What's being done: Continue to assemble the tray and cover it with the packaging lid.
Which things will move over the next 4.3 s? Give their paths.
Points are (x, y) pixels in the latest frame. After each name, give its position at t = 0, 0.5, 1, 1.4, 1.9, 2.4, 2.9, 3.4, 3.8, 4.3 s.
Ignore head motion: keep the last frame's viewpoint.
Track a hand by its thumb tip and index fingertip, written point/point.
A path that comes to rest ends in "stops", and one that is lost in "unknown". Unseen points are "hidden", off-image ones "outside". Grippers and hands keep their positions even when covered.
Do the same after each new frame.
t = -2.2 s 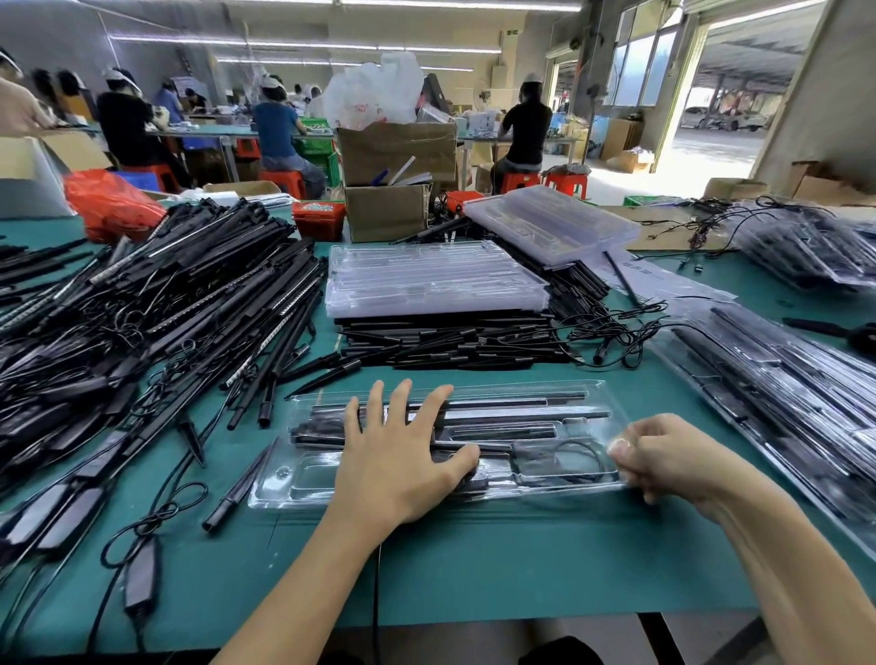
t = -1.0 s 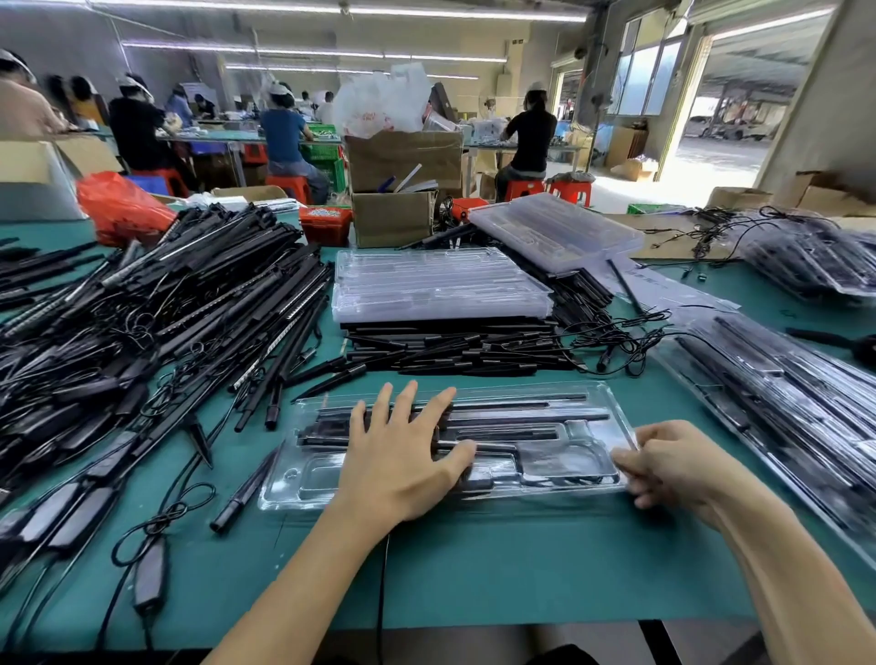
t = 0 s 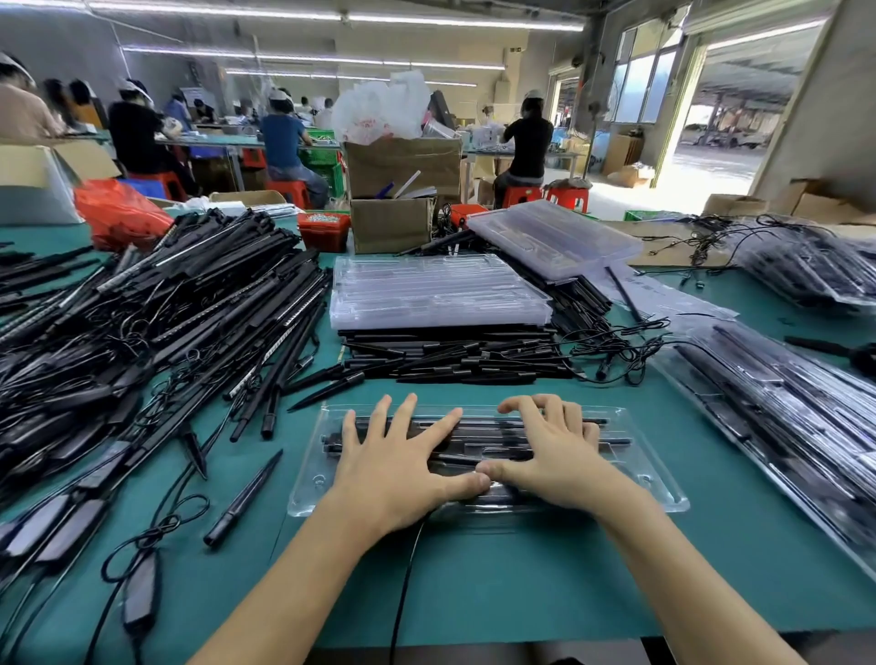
left hand: (487, 478)/(460, 402) (452, 524)/(478, 450) (426, 513)/(490, 477) (472, 507)/(495, 482) (472, 494)/(483, 479) (472, 501)/(469, 479) (465, 538)/(467, 515) (440, 452)/(426, 455) (433, 464)/(432, 413) (409, 436)/(415, 398)
right hand: (472, 457)/(495, 408) (480, 454)/(489, 415) (512, 506)/(475, 441) (518, 474)/(480, 450) (497, 480)/(473, 442) (503, 526)/(475, 444) (529, 507)/(481, 445) (544, 436)/(490, 435) (531, 452)/(498, 424) (484, 463)/(488, 427)

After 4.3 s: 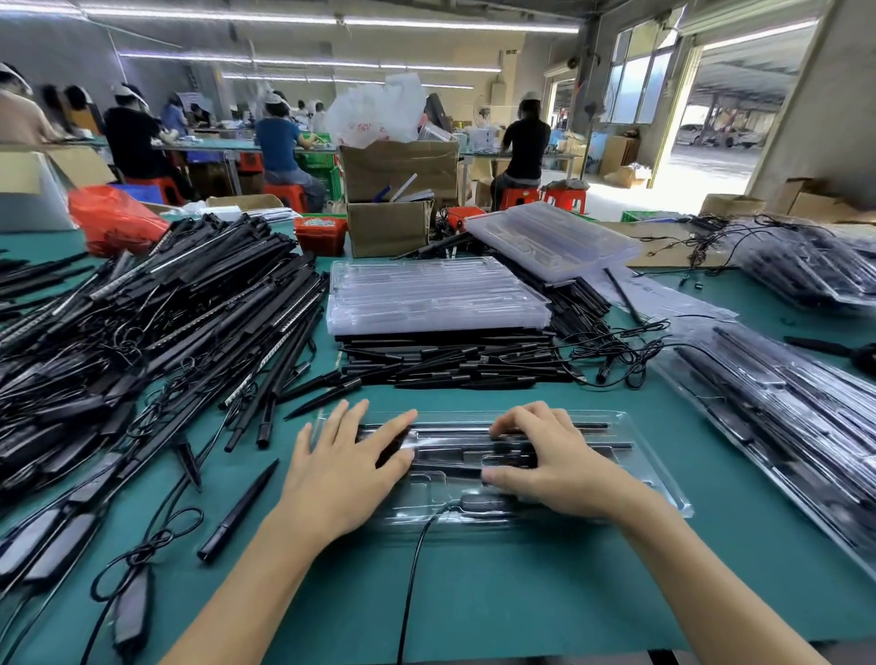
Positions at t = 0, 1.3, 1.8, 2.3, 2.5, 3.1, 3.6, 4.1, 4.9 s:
clear plastic tray filled with black rods: (487, 466) (480, 470) (486, 470) (485, 469) (483, 467) (487, 469) (484, 468) (493, 448) (496, 448)
black cable with inline controller: (479, 505) (479, 505) (479, 507) (471, 505) (445, 510) (354, 506) (312, 501) (361, 416) (330, 491)
left hand: (407, 444)/(413, 405) (406, 443)/(410, 405) (406, 444)/(409, 404) (455, 587)/(367, 560) (424, 600)/(398, 601) (321, 496)/(288, 529) (257, 498)/(205, 499) (266, 413)/(342, 362) (284, 452)/(264, 438)
right hand: (483, 470)/(487, 434) (478, 485)/(494, 446) (473, 488)/(495, 432) (473, 485)/(491, 432) (473, 485)/(491, 433) (473, 487)/(491, 436) (474, 483)/(490, 437) (489, 460)/(508, 426) (489, 457)/(507, 427)

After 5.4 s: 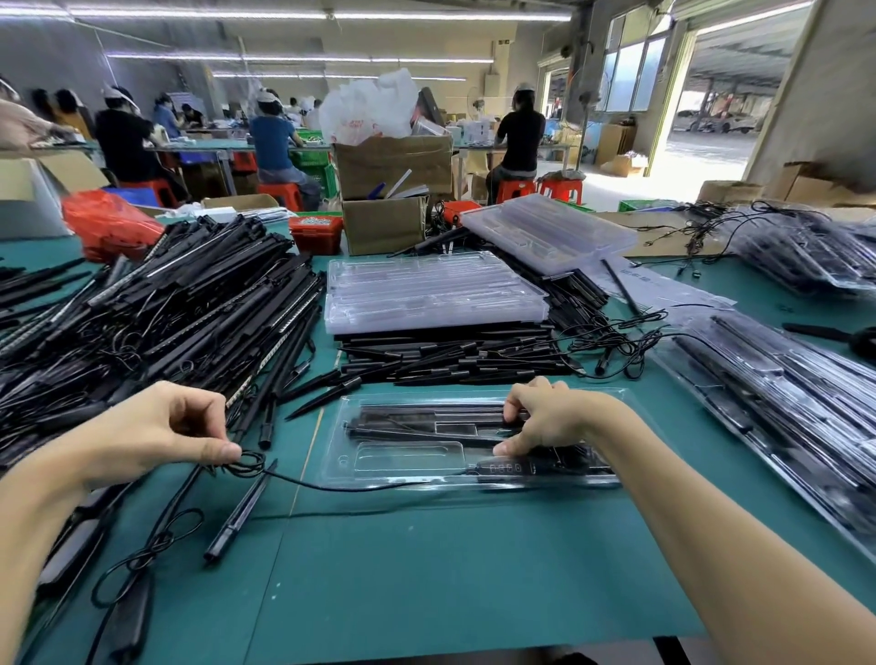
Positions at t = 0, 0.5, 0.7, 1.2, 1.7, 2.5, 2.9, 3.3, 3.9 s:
clear plastic tray filled with black rods: (495, 440) (493, 444) (493, 443) (492, 446) (495, 444) (493, 446) (494, 445) (494, 439) (470, 382)
black cable with inline controller: (315, 487) (358, 497) (359, 490) (360, 484) (367, 478) (352, 472) (353, 473) (352, 464) (335, 405)
left hand: (243, 456)/(212, 453) (355, 523)/(340, 469) (350, 506)/(338, 452) (313, 483)/(333, 461) (354, 470)/(346, 438) (315, 461)/(322, 439) (345, 416)/(313, 434) (346, 420)/(313, 443) (294, 355)/(283, 348)
right hand: (490, 452)/(507, 423) (491, 453)/(507, 422) (492, 453)/(507, 423) (499, 462)/(505, 427) (499, 458)/(506, 426) (493, 452)/(505, 429) (486, 452)/(504, 425) (494, 401)/(514, 402) (615, 339)/(581, 365)

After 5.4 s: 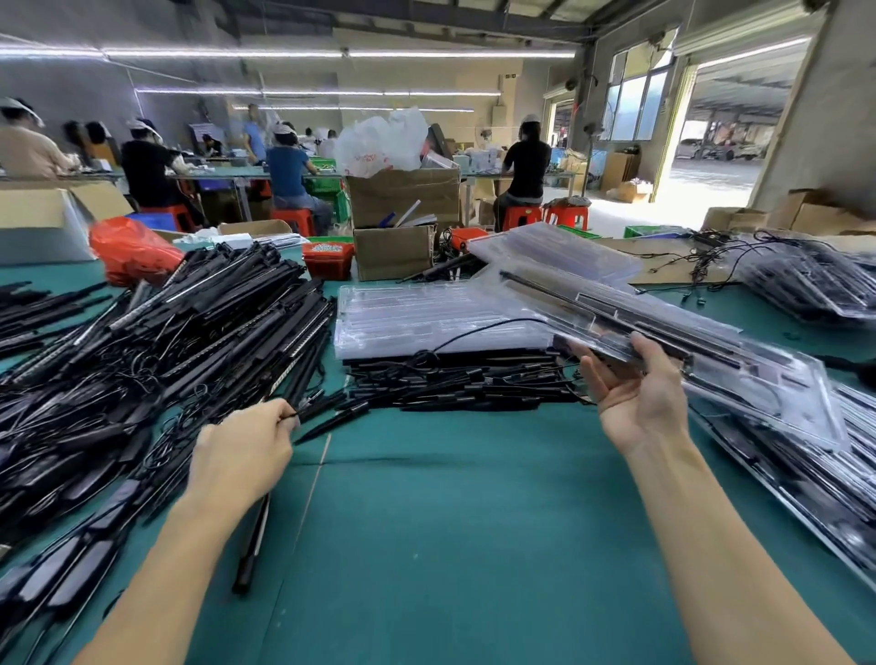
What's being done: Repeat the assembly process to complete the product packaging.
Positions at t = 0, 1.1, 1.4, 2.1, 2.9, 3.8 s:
clear plastic tray filled with black rods: (664, 350) (725, 369) (682, 377) stops
black cable with inline controller: (431, 351) (591, 387) (588, 394) (591, 384) (607, 377) (592, 367)
left hand: (286, 412)/(291, 420) (550, 465)/(550, 446) (594, 456)/(606, 445) (575, 455)/(578, 444) (561, 450)/(565, 435) (372, 393)/(360, 372)
right hand: (624, 334)/(622, 342) (730, 367)/(694, 384) (665, 362)/(647, 364) (604, 384)/(615, 411) (643, 378)/(643, 376) (608, 364)/(618, 379)

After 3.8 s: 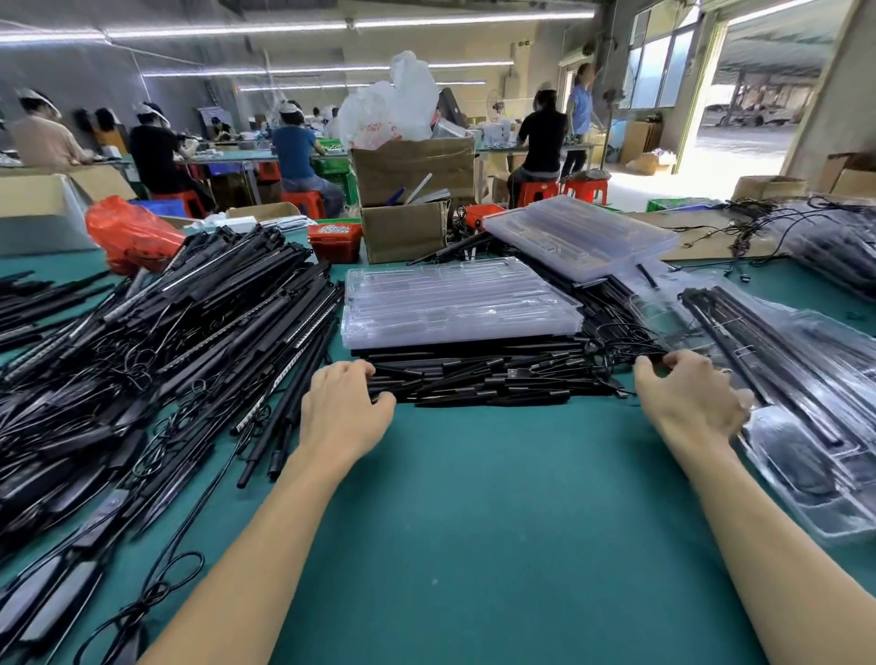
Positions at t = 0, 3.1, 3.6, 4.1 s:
empty clear plastic clamshell tray: hidden (582, 472) (574, 479) (504, 403)
empty clear plastic clamshell tray: hidden (581, 465) (573, 472) (505, 400)
left hand: (383, 389)/(369, 366) (376, 378)/(375, 393) (372, 381)/(370, 378) (333, 325)/(335, 338)

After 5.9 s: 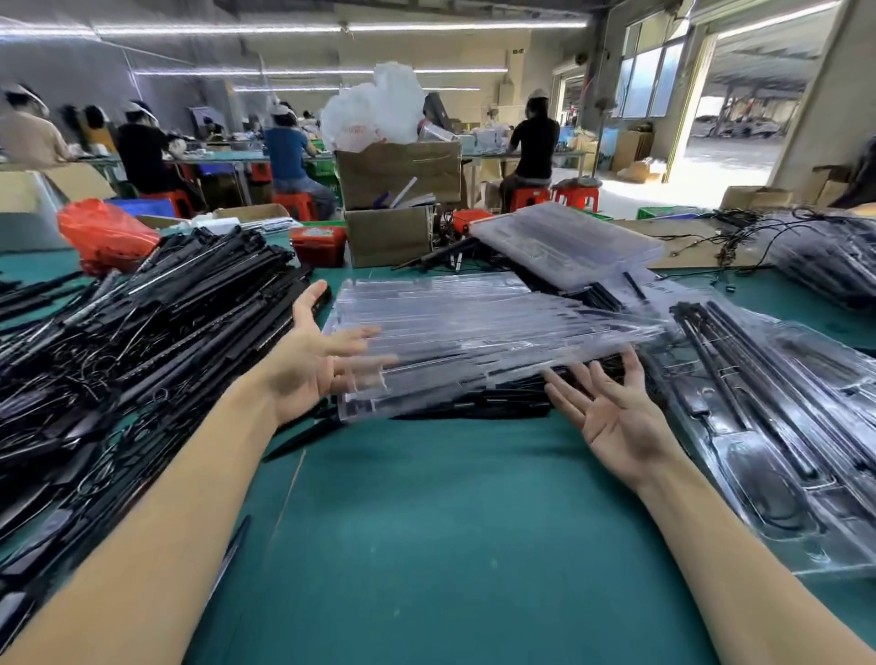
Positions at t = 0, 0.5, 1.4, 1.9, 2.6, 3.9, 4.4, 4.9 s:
empty clear plastic clamshell tray: (486, 350) (477, 257) (408, 195) (410, 217) (495, 431) (456, 552) (458, 559) (464, 558)
empty clear plastic clamshell tray: (493, 357) (476, 359) (436, 310) (427, 311) stops
left hand: (370, 348)/(330, 280) (358, 307)/(360, 285) (336, 353)/(324, 331) (325, 378)/(316, 353) (306, 383)/(310, 421) (304, 418)/(266, 462) (303, 449)/(280, 422) (336, 423)/(323, 429)
right hand: (586, 368)/(616, 334) (542, 378)/(590, 346) (502, 329)/(504, 339) (562, 311)/(528, 323) (670, 361)/(609, 358) (601, 425)/(587, 412) (558, 412)/(573, 417) (559, 429)/(560, 423)

